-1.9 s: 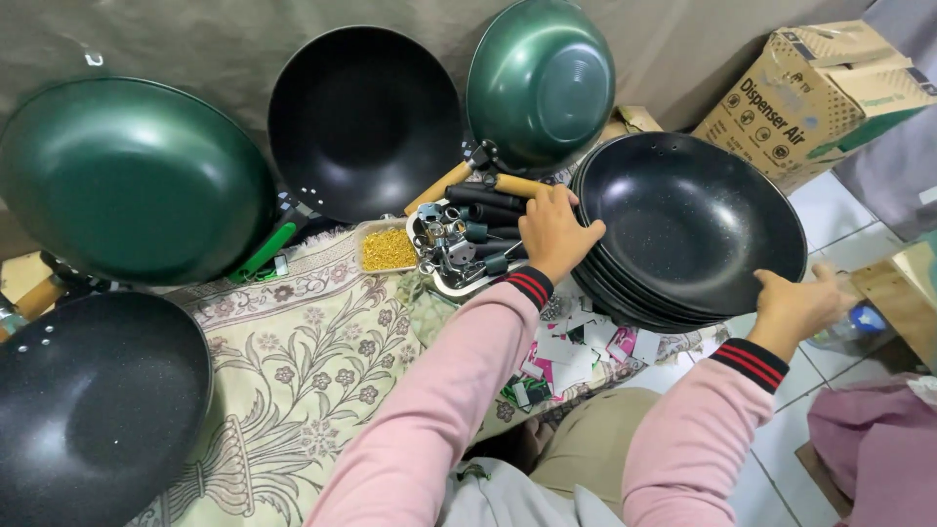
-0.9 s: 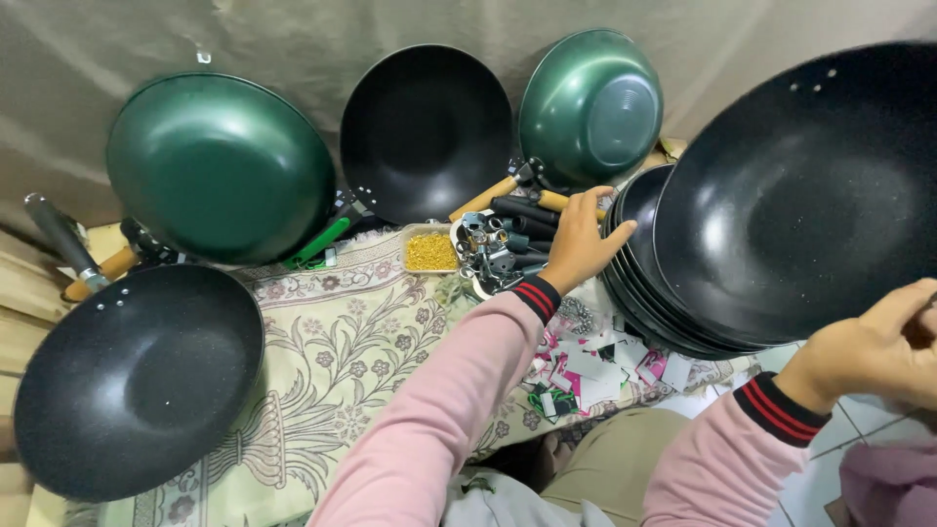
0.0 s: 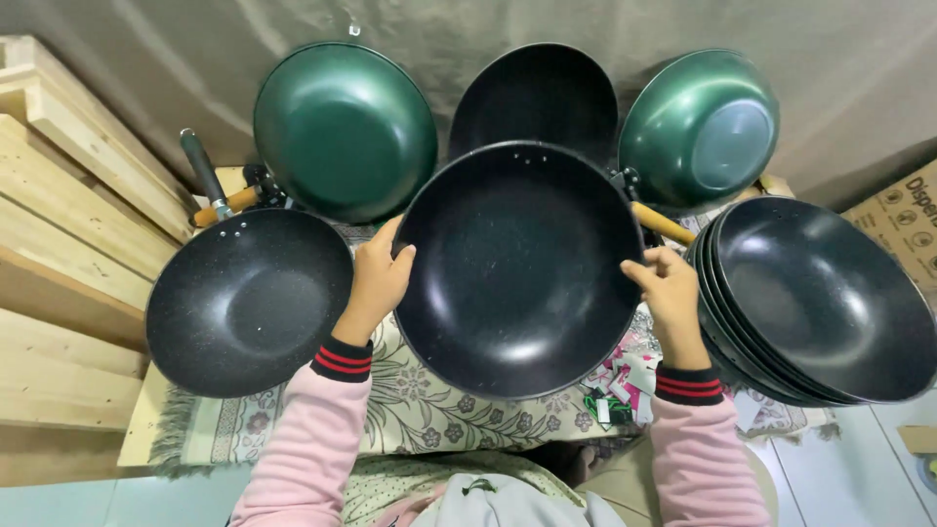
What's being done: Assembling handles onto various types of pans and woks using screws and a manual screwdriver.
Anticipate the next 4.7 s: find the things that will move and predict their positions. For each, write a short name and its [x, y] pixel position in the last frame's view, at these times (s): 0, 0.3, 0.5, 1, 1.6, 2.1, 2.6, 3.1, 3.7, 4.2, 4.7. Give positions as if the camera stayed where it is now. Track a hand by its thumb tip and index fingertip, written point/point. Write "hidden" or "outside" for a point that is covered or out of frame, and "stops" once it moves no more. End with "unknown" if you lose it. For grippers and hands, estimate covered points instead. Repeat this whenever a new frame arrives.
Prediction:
black wok with green outside, no handle: [517, 269] [475, 320] [468, 332] [464, 334] [461, 334] [450, 333] stops
metal handle bracket: hidden hidden hidden hidden hidden hidden hidden hidden hidden [564, 278] [542, 275]
left hand: [409, 246]/[407, 215] [385, 282]/[387, 245] [385, 292]/[387, 257] [398, 265]/[406, 249] [466, 251]/[466, 229] [532, 276]/[528, 258] [538, 281]/[532, 267] [543, 283]/[534, 276] [551, 285]/[558, 262] [554, 294]/[567, 275] [554, 281]/[543, 271]
right hand: [624, 265]/[635, 258] [567, 297]/[570, 285] [555, 316]/[558, 302] [562, 293]/[557, 287] [558, 306]/[557, 310] [551, 332]/[559, 335] [547, 315]/[548, 309] [561, 309]/[568, 305] [599, 288]/[597, 282] [566, 289]/[573, 286] [551, 294]/[554, 297]

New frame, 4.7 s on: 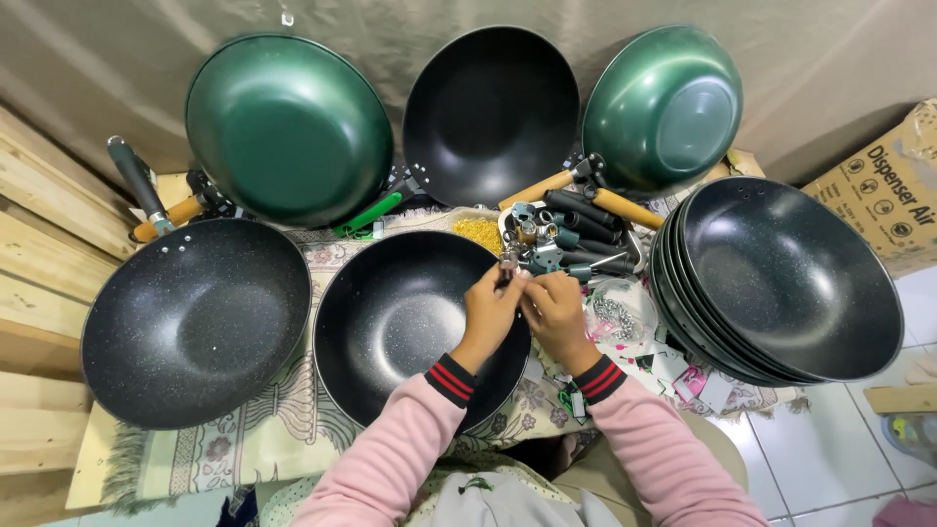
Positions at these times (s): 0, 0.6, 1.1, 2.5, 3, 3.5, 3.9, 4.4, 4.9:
black wok with green outside, no handle: [420, 334] [420, 334] [422, 334] [450, 318] [431, 321] [429, 323] [430, 320] stops
metal handle bracket: [509, 269] [532, 290] [565, 269] [513, 230] [475, 327] [483, 335] [481, 334] [478, 323] [468, 320]
left hand: [522, 275]/[511, 264] [524, 297]/[538, 272] [527, 365]/[513, 314] [453, 316]/[439, 326] [427, 314]/[423, 330] [434, 318]/[432, 333] [436, 313]/[434, 330] [437, 310]/[434, 327] [418, 304]/[431, 336]
right hand: [520, 288]/[523, 292] [523, 294]/[527, 286] [559, 268]/[563, 270] [514, 220]/[510, 222] [460, 309]/[466, 313] [466, 321]/[474, 320] [466, 322]/[476, 320] [466, 316]/[471, 306] [463, 313]/[467, 305]

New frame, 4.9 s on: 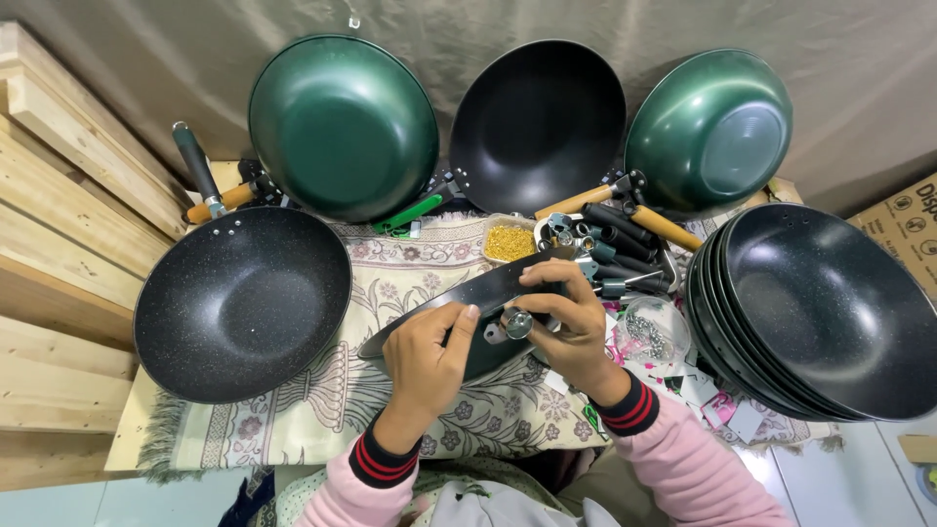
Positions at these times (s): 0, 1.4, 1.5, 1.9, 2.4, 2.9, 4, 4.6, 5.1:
black wok with green outside, no handle: [471, 315] [462, 317] [462, 316] [460, 319] [462, 322] [462, 322] [487, 301] [483, 287] [478, 291]
metal handle bracket: [511, 324] [501, 323] [500, 322] [492, 327] [494, 327] [494, 327] [473, 306] [456, 297] [461, 298]
left hand: [467, 304]/[474, 336] [483, 333]/[472, 330] [480, 335]/[470, 330] [474, 338]/[465, 335] [476, 340]/[467, 335] [471, 345]/[468, 325] [471, 318]/[451, 326] [459, 310]/[438, 313] [458, 312]/[439, 315]
right hand: [506, 317]/[512, 308] [497, 324]/[504, 308] [495, 328]/[499, 307] [500, 340]/[500, 298] [501, 334]/[503, 304] [501, 335]/[503, 305] [601, 263]/[610, 245] [631, 336]/[633, 330] [631, 337]/[634, 341]

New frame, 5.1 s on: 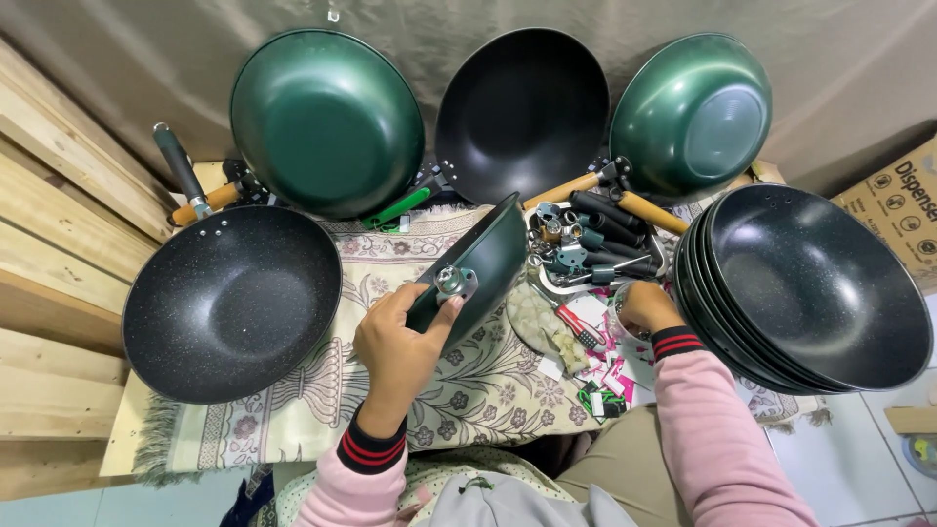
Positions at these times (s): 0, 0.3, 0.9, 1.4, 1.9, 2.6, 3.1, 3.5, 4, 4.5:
black wok with green outside, no handle: [471, 275] [470, 276] [460, 285] [444, 303] [437, 311] [439, 310] [439, 311] [439, 310] [443, 297] [448, 293]
metal handle bracket: [455, 283] [454, 283] [466, 297] [479, 311] [478, 317] [482, 319] [484, 322] [483, 320] [477, 313] [493, 323]
left hand: [453, 296]/[434, 301] [452, 298]/[433, 302] [462, 309]/[445, 319] [468, 318]/[453, 326] [466, 326]/[452, 335] [468, 328]/[455, 336] [471, 334]/[459, 339] [470, 327]/[455, 334] [468, 322]/[453, 327] [485, 332]/[461, 347]
right hand: [624, 320]/[627, 324] [624, 315]/[627, 322] [637, 282]/[632, 282] [477, 251]/[471, 237] [468, 309]/[457, 314] [473, 317]/[464, 324] [478, 319]/[469, 327] [469, 327]/[454, 337] [493, 306]/[425, 298] [498, 308]/[451, 294]

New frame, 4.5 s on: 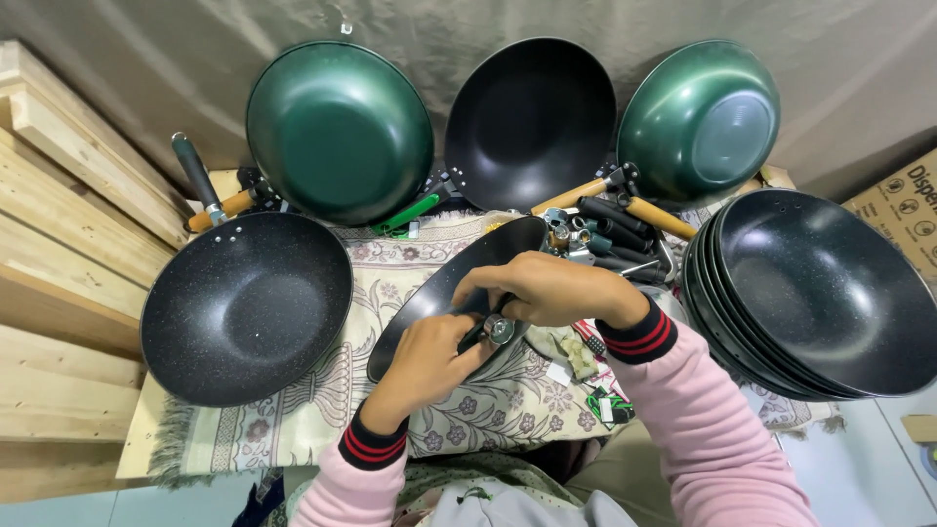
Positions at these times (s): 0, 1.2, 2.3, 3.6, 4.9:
black wok with green outside, no handle: [454, 300] [458, 260] stops
metal handle bracket: [498, 329] [443, 285] [444, 289] [463, 298] [468, 303]
left hand: [490, 338]/[467, 354] [454, 290]/[447, 333] [456, 296]/[450, 332] [472, 306]/[471, 323] [476, 309]/[477, 326]
right hand: [503, 315]/[456, 301] [640, 310]/[631, 308] [639, 306]/[639, 310] [478, 296]/[477, 301] [482, 300]/[476, 299]

